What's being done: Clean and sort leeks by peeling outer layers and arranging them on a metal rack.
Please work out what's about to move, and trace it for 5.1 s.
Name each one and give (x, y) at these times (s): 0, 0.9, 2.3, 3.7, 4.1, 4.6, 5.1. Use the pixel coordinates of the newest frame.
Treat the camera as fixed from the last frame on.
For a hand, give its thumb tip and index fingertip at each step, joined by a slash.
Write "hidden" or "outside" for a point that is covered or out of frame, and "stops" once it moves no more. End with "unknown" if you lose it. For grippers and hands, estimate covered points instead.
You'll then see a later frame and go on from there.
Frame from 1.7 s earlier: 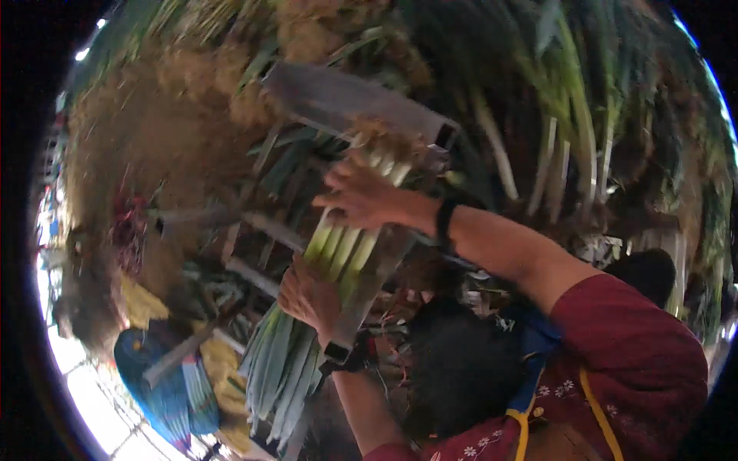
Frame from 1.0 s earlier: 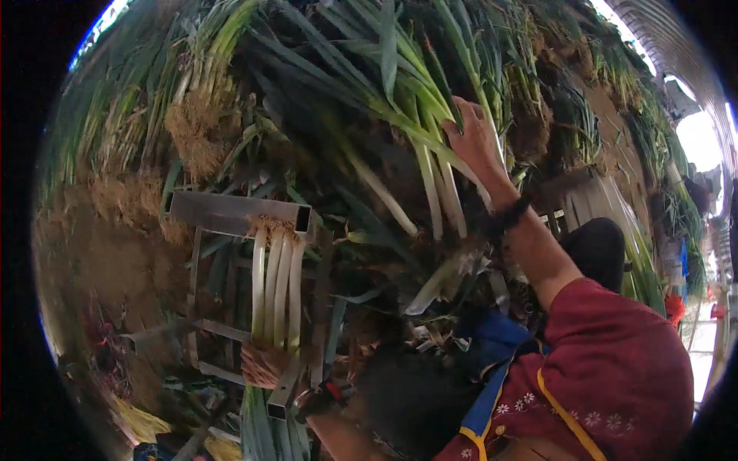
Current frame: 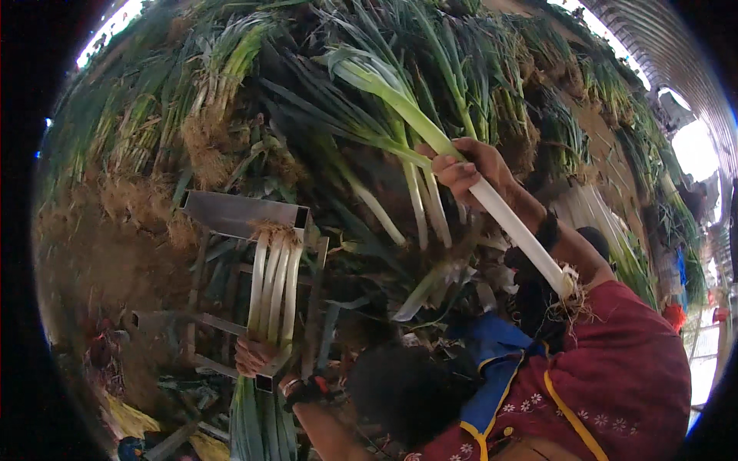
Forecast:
long leek with white stalk and roots: (434, 135) (200, 300) (239, 331) (242, 329) (240, 332) stops
left hand: (259, 332)/(248, 334) (259, 323)/(254, 332) (262, 326)/(250, 329) (258, 364)/(234, 374) (261, 376)/(241, 385) (258, 383)/(239, 389) (234, 383)/(221, 376)
right hand: (457, 140)/(424, 151) (240, 309)/(207, 285) (254, 312)/(242, 309) (257, 305)/(247, 308) (253, 307)/(246, 309) (254, 310)/(247, 309) (251, 310)/(238, 304)

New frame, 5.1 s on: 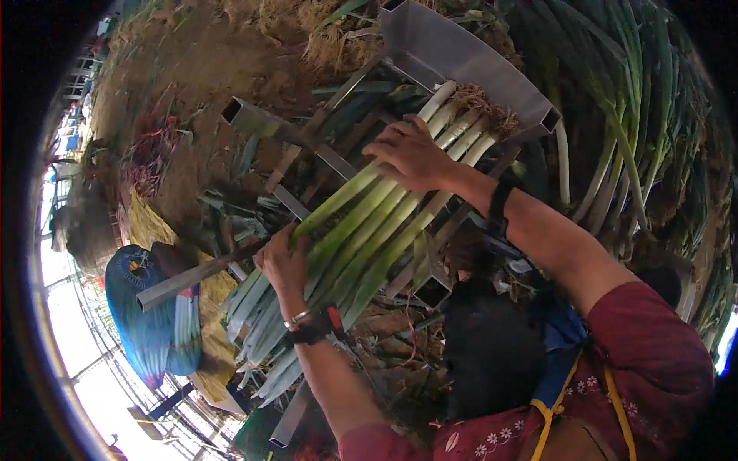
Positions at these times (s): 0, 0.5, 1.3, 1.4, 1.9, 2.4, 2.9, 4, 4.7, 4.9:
long leek with white stalk and roots: (349, 190) (339, 189) (339, 194) (313, 198) stops
long leek with curved white base: (624, 148) (624, 148) (624, 148) (624, 148) (624, 148) (610, 144) (658, 147) hidden (306, 187) (301, 179)
left hand: (302, 240)/(290, 225) (296, 228)/(291, 216) (299, 216)/(294, 222) (280, 215)/(278, 226) (276, 215)/(269, 219) (272, 211)/(268, 221) (279, 207)/(260, 208) (290, 207)/(289, 217) (310, 213)/(301, 212) (293, 213)/(290, 218)
right hand: (380, 169)/(368, 154) (382, 166)/(366, 146) (349, 185)/(360, 173) (324, 192)/(336, 176) (390, 223)/(380, 206) (606, 174)/(614, 154) (658, 197)/(630, 163) unknown

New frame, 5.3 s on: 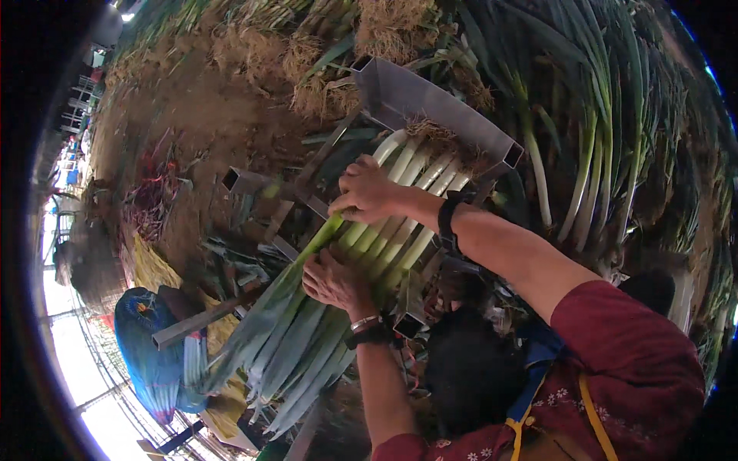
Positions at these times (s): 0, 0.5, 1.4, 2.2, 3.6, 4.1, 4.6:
long leek with curved white base: (334, 222) (339, 222) (334, 228) (351, 196) stops
leek with fanned blue-green leaves: (530, 141) (530, 141) (530, 141) hidden (589, 123) (632, 121) (565, 97)
left hand: (333, 245)/(325, 253) (336, 251)/(311, 237) (336, 243)/(320, 227) (313, 257)/(299, 244) (402, 210)/(380, 190) (337, 247)/(323, 227) (343, 237)/(326, 222)
right hand: (346, 218)/(333, 214) (353, 215)/(343, 207) (344, 224)/(334, 218) (570, 144)/(527, 131) (566, 165)/(565, 179) (612, 206)/(583, 177) (573, 218)/(538, 171)

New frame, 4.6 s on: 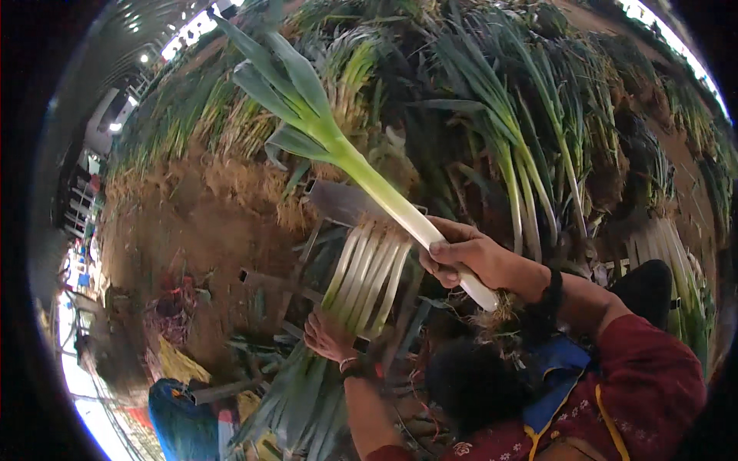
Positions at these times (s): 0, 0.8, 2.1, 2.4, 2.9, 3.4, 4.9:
leek with fanned blue-green leaves: (375, 184) (242, 315) (317, 287) (319, 287) (318, 298) (318, 299) (323, 302)
left hand: (332, 320)/(315, 310) (334, 317)/(320, 312) (330, 316)/(319, 307) (330, 317)/(318, 309) (331, 316)/(320, 311) (286, 324)/(278, 324) (277, 366)/(276, 379)
right hand: (434, 249)/(408, 229) (294, 316)/(275, 300) (334, 269)/(323, 264) (333, 272)/(327, 265) (332, 277)/(334, 267) stops

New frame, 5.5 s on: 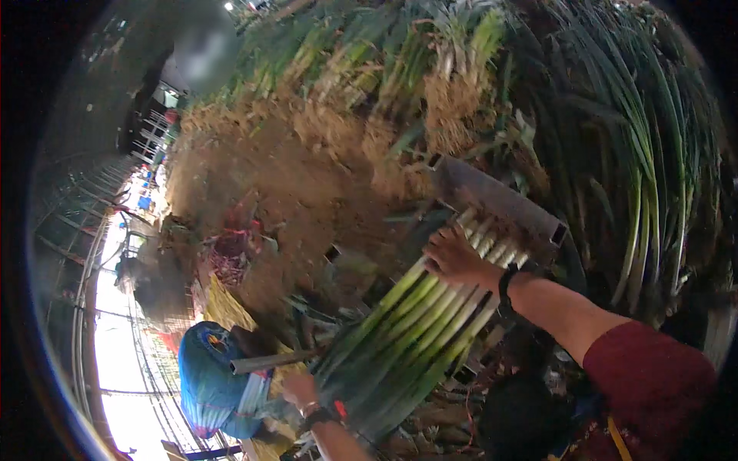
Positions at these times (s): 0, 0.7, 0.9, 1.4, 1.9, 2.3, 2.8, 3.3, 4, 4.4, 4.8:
leek with fanned blue-green leaves: (404, 285) (420, 269) stops
thick leek with bushy roots: (633, 239) (633, 239) (633, 239) (633, 239) (628, 225) (639, 219) (654, 246) (542, 274) (428, 266) (409, 277) (402, 275)
left hand: (309, 363)/(303, 368) (408, 279)/(398, 274) (403, 283)/(392, 276) (401, 277)/(388, 275) (403, 274)/(388, 276) (398, 276)/(384, 275) (399, 278)/(387, 278) (412, 273)/(400, 278) (418, 268)/(406, 274) (419, 273)/(406, 276) (422, 277)/(405, 271)
right hand: (430, 262)/(433, 250) (430, 262)/(430, 246) (426, 268)/(418, 240) (549, 287)/(538, 271) (620, 245)/(635, 236) (626, 235)/(621, 228) (668, 270)/(631, 248) (572, 250)/(524, 281) (448, 288)/(440, 244) (440, 291)/(432, 247) (435, 289)/(426, 246)

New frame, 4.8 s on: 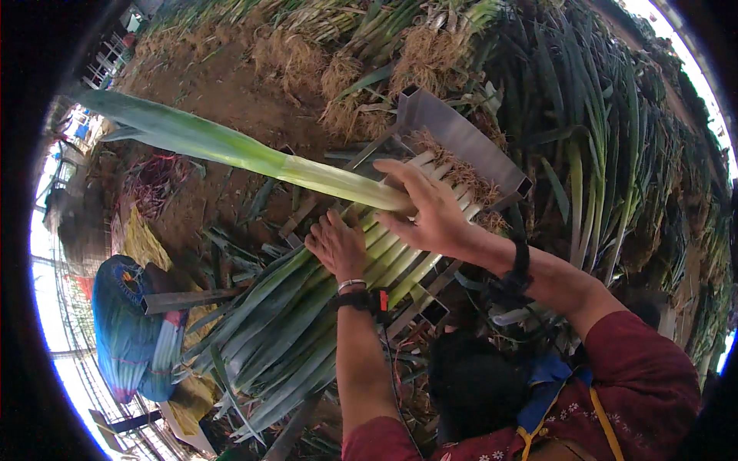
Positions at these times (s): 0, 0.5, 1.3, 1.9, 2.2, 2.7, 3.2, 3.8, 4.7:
thick leek with bushy roots: (352, 187) (322, 200) (339, 204) (336, 207) (335, 212) (345, 202) stops
leek with long straggly roots: (601, 194) (601, 194) (601, 194) (601, 194) (601, 194) (601, 194) (601, 194) (601, 194) (583, 212)
left hand: (351, 221)/(332, 212) (352, 218)/(334, 213) (351, 217)/(336, 216) (343, 221)/(338, 221) (341, 228)/(334, 220) (342, 216)/(328, 208) (329, 221)/(317, 228) (324, 224)/(312, 230) (307, 221)/(286, 219)
right hand: (379, 218)/(380, 163) (350, 201)/(331, 178) (362, 203)/(343, 189) (350, 201)/(340, 194) (349, 209)/(339, 203) (357, 206)/(345, 184) (358, 211)/(352, 195) (376, 221)/(362, 197) (565, 228)/(575, 221)

